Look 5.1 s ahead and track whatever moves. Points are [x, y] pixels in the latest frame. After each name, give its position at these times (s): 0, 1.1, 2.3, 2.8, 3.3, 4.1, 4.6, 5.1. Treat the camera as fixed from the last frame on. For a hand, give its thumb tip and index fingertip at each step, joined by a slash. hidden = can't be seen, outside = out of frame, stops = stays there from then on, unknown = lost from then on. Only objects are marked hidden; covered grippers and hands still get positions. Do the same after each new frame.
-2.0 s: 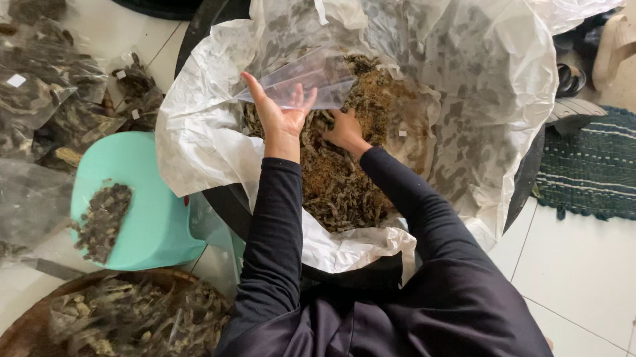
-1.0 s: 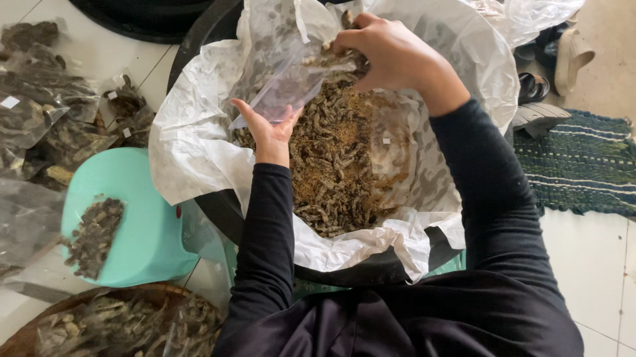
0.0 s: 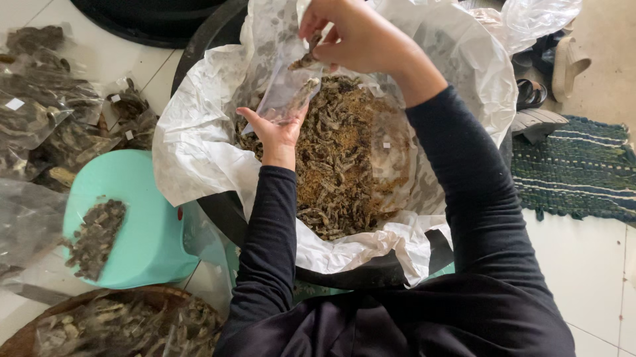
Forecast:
small clear plastic bag: [288, 87] [271, 98] [285, 90] [301, 91] [283, 92] [276, 93] [268, 91] [279, 91]
handful of dried brown strips: hidden [299, 135] [323, 79] hidden hidden hidden hidden hidden
left hand: [232, 110]/[274, 88] [227, 109]/[248, 85] [246, 101]/[262, 94] [276, 87]/[288, 79] [243, 93]/[265, 75] [237, 100]/[257, 71] [231, 93]/[245, 63] [243, 88]/[259, 67]
right hand: [320, 49]/[308, 34] [294, 144]/[300, 110] [331, 85]/[326, 69] [334, 79]/[342, 79] [322, 119]/[317, 101] [318, 123]/[321, 119] [315, 106]/[327, 102] [310, 126]/[319, 128]

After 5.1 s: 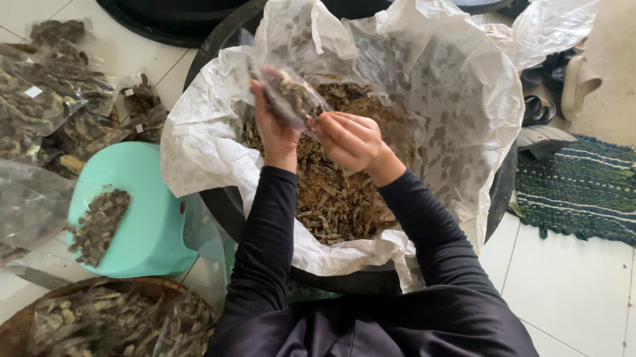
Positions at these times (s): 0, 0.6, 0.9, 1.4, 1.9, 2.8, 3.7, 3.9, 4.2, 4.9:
small clear plastic bag: [287, 93] [289, 94] [303, 90] [283, 103] [276, 89] [278, 96] [304, 105] [277, 108] [95, 255] hidden
left hand: [252, 89]/[269, 69] [249, 83]/[265, 67] [274, 82]/[289, 70] [247, 104]/[265, 93] [238, 95]/[263, 74] [244, 98]/[268, 88] [269, 97]/[292, 88] [249, 108]/[271, 93] [41, 299]/[31, 276] unknown
right hand: [314, 129]/[323, 131] [320, 121]/[330, 124] [323, 105]/[321, 98] [313, 132]/[317, 128] [358, 118]/[354, 117] [355, 88]/[353, 82] [330, 107]/[322, 105] [328, 124]/[300, 123] [316, 133]/[310, 128] [412, 122]/[410, 117]

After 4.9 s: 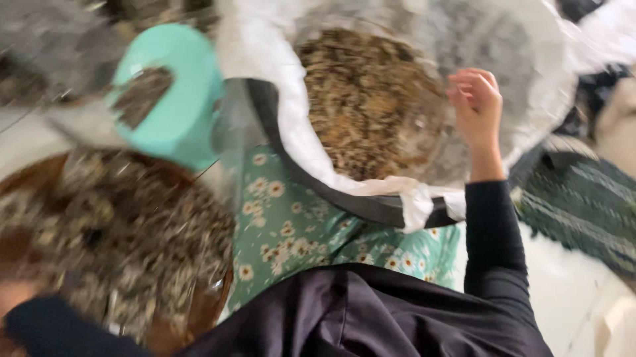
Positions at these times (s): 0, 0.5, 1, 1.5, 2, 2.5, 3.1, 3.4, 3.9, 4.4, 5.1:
small clear plastic bag: [422, 129] [422, 129] [422, 129] [423, 122] [472, 28] [446, 43] [380, 45] [342, 33] [350, 39] stops
right hand: [455, 85]/[454, 81] [491, 82]/[504, 70] [502, 83]/[521, 69] [491, 82]/[506, 69] [444, 78]/[448, 65] [421, 88]/[438, 54] [355, 77]/[362, 34] [394, 93]/[395, 80] [365, 154]/[382, 138] [343, 197]/[306, 166] [381, 158]/[373, 149]

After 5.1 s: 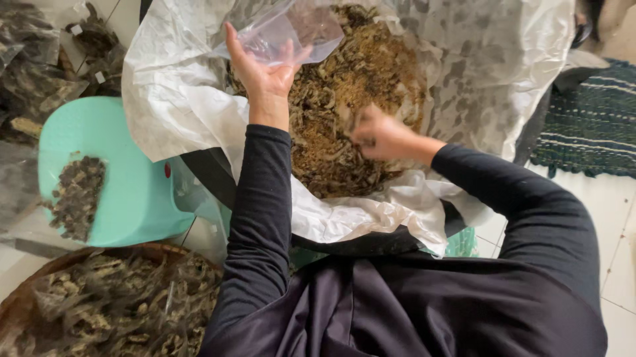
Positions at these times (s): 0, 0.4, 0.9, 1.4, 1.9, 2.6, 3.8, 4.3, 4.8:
small clear plastic bag: [286, 35] [301, 30] [291, 38] [285, 20] [250, 20] [268, 20] [292, 29] [279, 37] [287, 44]
handful of dried brown strips: [354, 127] outside outside outside hidden hidden hidden hidden hidden
left hand: [230, 29]/[239, 32] [247, 29]/[281, 24] [244, 40]/[276, 34] [231, 42]/[272, 22] [199, 43]/[250, 15] [211, 42]/[249, 16] [235, 35]/[269, 9] [233, 28]/[246, 22] [252, 36]/[260, 24]
right hand: [367, 148]/[356, 141] outside [347, 15]/outside [358, 52]/outside [309, 33]/[318, 41] [325, 113]/[310, 105] [331, 15]/[329, 11] outside [308, 75]/[327, 44]

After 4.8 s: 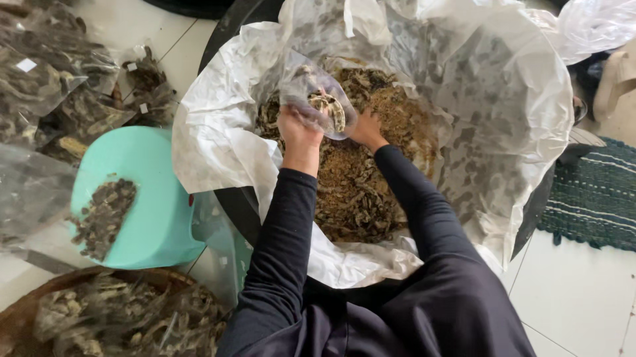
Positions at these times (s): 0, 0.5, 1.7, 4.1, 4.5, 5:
small clear plastic bag: [315, 97] [318, 85] [347, 84] hidden hidden hidden
left hand: [284, 87]/[293, 79] [286, 87]/[298, 72] [312, 86]/[327, 71] [151, 318]/[128, 327] [211, 199]/[222, 180] [216, 216]/[215, 205]
right hand: [329, 125]/[348, 100] [365, 124]/[362, 116] [390, 101]/[391, 87] [398, 120]/[399, 112] [398, 130]/[396, 114] [395, 135]/[394, 119]

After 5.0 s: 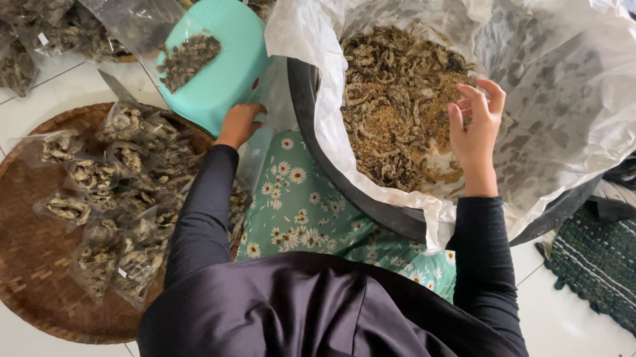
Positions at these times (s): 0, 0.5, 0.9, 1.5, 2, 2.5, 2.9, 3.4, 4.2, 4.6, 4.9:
small clear plastic bag: hidden hidden hidden hidden hidden [477, 98] [449, 75] [460, 86] [381, 42] [382, 50] [372, 45]
flat stack of empty plastic bags: hidden [293, 115] [450, 155] [451, 154] [454, 151] [470, 153] stops
left hand: [261, 124]/[265, 113] [267, 27]/[263, 26] [490, 136]/[494, 136] [425, 190]/[435, 185] [438, 175]/[433, 173] [463, 91]/[453, 88] [446, 88]/[431, 75] [448, 113]/[460, 74] outside [332, 25]/[346, 39] [322, 21]/[337, 37]
right hand: [454, 105]/[461, 87] [556, 102]/[577, 96] [615, 161]/outside [611, 146]/[635, 142] [535, 120]/[552, 112] [479, 124]/[486, 112] [436, 128]/[450, 97] [461, 124]/[477, 101] [411, 85]/[405, 68] [446, 43]/[456, 45] [376, 53]/[379, 44]

